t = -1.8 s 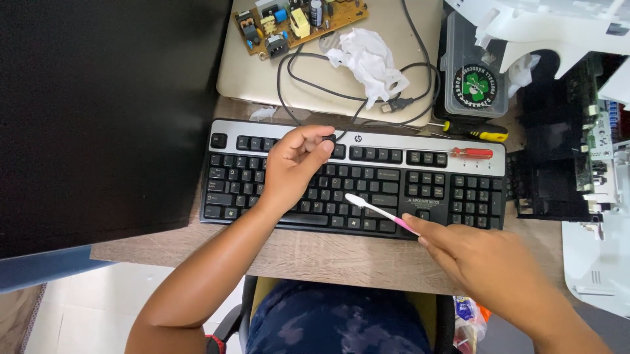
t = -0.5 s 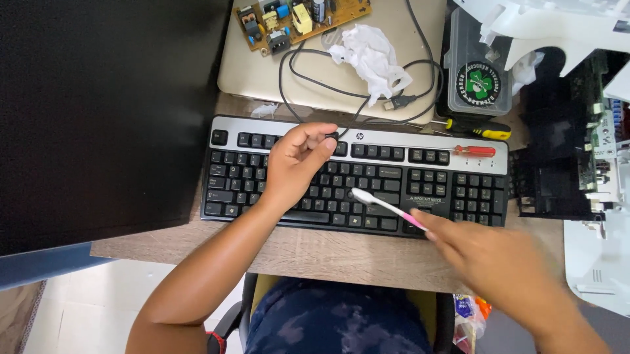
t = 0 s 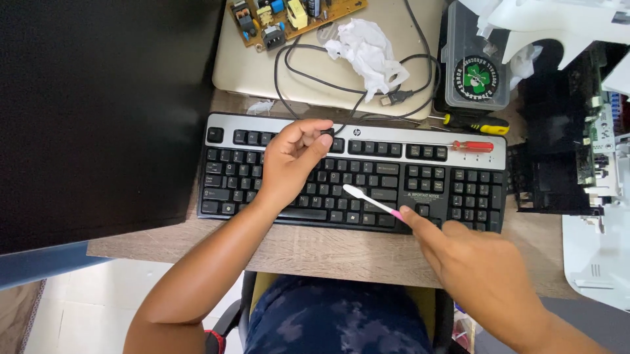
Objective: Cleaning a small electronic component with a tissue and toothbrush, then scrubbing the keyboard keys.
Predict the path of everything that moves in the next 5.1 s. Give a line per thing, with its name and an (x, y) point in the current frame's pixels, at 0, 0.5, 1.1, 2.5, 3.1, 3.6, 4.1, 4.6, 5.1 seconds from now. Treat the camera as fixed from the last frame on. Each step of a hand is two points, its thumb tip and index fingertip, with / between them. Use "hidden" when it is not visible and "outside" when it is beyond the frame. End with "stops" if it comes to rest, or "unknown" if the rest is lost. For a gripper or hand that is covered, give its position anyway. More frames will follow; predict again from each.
pink and white toothbrush: (394, 212) (398, 209) (411, 186) (387, 191) (388, 192) (396, 177) (394, 203) (395, 208) (399, 206)
right hand: (423, 241)/(405, 211) (427, 220)/(404, 208) (448, 211)/(425, 184) (416, 194)/(402, 185) (417, 195)/(402, 185) (426, 191)/(405, 176) (424, 225)/(404, 200) (427, 232)/(403, 207) (427, 229)/(407, 202)

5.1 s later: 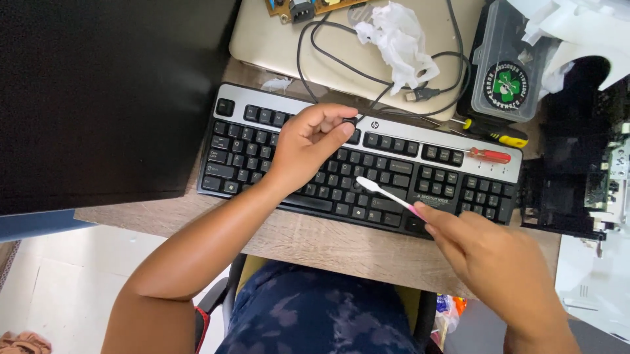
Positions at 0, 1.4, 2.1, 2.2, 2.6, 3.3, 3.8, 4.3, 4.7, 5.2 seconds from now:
right hand: (435, 235)/(418, 205) (436, 239)/(419, 207) (433, 249)/(414, 218) (438, 238)/(421, 204) (432, 250)/(413, 217) (435, 244)/(418, 210) (443, 237)/(428, 202) (432, 236)/(416, 204) (427, 249)/(410, 215) (435, 246)/(416, 216)

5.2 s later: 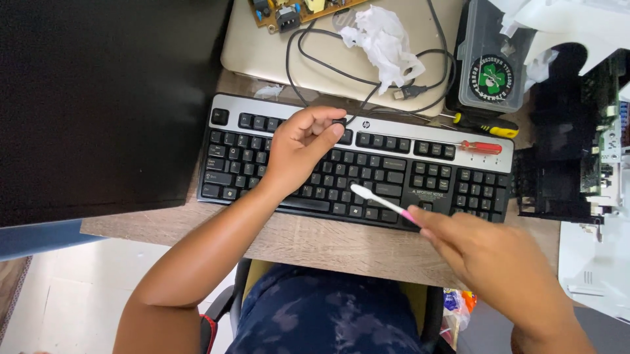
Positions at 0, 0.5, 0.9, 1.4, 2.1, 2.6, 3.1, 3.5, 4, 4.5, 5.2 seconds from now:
pink and white toothbrush: (403, 212) (403, 212) (404, 199) (443, 146) (411, 158) (415, 149) (396, 174) (395, 167) (409, 169) (394, 167) (391, 171)
small black keycap: (340, 122) (339, 122) (339, 122) (347, 134) (345, 138) (344, 135) (349, 147) (339, 138) (342, 140) (345, 139) (340, 140)
left hand: (338, 129)/(341, 115) (338, 130)/(341, 115) (338, 130)/(342, 116) (347, 148)/(348, 122) (348, 149)/(347, 125) (346, 148)/(344, 122) (344, 155)/(358, 145) (337, 146)/(346, 134) (334, 142)/(351, 136) (343, 149)/(351, 130) (340, 151)/(342, 133)
right hand: (430, 239)/(411, 211) (431, 238)/(410, 212) (427, 220)/(413, 197) (449, 168)/(449, 146) (421, 174)/(416, 156) (424, 172)/(420, 152) (409, 183)/(397, 164) (410, 178)/(396, 160) (418, 182)/(411, 161) (409, 180)/(397, 160) (407, 182)/(393, 162)

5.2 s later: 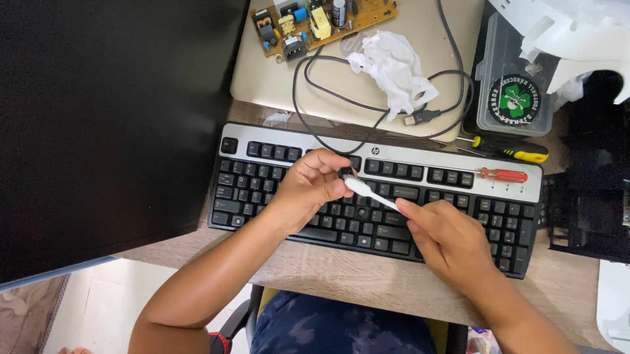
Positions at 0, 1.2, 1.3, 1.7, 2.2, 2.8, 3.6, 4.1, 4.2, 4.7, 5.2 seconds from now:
pink and white toothbrush: (399, 208) (398, 208) (409, 200) (403, 209) (400, 204) (399, 203) (410, 199) (401, 202) (400, 204) (396, 205) (409, 199)
left hand: (345, 185)/(348, 165) (340, 173)/(347, 163) (338, 172)/(345, 165) (337, 172)/(346, 166) (345, 176)/(353, 162) (351, 187)/(353, 159) (344, 177)/(348, 158) (341, 174)/(347, 157) (341, 174)/(348, 158) (345, 179)/(349, 162) (345, 179)/(349, 164)
right hand: (416, 220)/(400, 200) (412, 220)/(401, 198) (422, 216)/(411, 191) (415, 223)/(405, 199) (415, 217)/(403, 194) (414, 217)/(402, 194) (421, 219)/(413, 191) (415, 220)/(404, 194) (414, 222)/(403, 195) (412, 222)/(399, 199) (419, 219)/(413, 189)

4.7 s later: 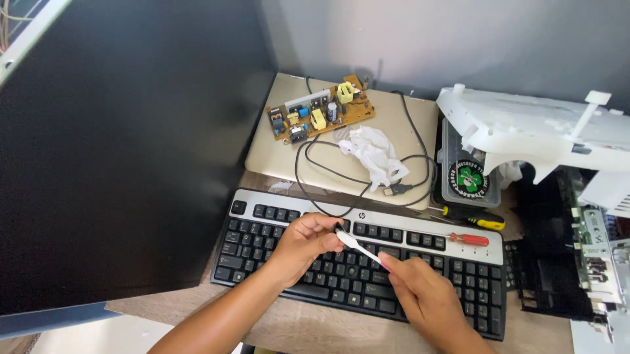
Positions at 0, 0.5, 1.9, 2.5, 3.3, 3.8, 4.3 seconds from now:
right hand: (395, 279)/(383, 257) (401, 276)/(394, 249) (397, 277)/(389, 250) (393, 279)/(383, 253) (393, 281)/(381, 256) (399, 276)/(392, 248) (393, 280)/(381, 255)

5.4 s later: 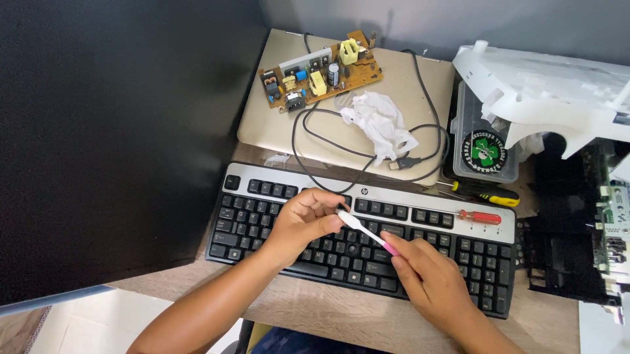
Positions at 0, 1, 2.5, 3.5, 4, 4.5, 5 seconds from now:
left hand: (339, 221)/(341, 202) (334, 212)/(344, 203) stops

